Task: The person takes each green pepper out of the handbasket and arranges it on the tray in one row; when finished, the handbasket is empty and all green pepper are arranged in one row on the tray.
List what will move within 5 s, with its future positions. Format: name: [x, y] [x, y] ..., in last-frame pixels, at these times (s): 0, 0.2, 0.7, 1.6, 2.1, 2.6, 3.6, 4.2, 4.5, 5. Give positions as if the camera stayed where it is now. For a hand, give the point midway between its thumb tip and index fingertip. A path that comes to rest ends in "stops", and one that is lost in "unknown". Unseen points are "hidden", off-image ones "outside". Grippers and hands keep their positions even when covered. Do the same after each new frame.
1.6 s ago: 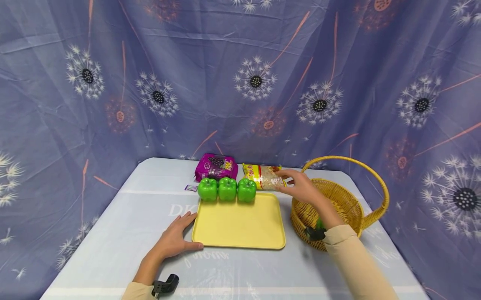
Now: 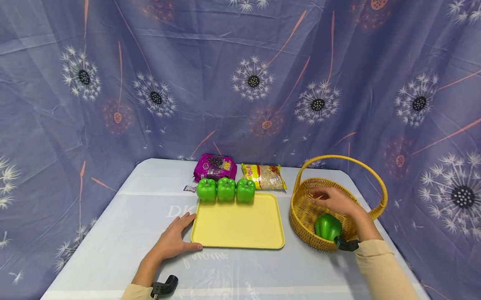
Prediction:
green bell pepper: [328, 227] [328, 227] [328, 227] [322, 219] [317, 207] [312, 201] [279, 196] [268, 193] [262, 191] [268, 192]
right hand: [312, 199] [314, 202] [317, 213] [313, 210] [312, 200] [308, 196] [273, 190] [263, 189] [259, 188] [265, 191]

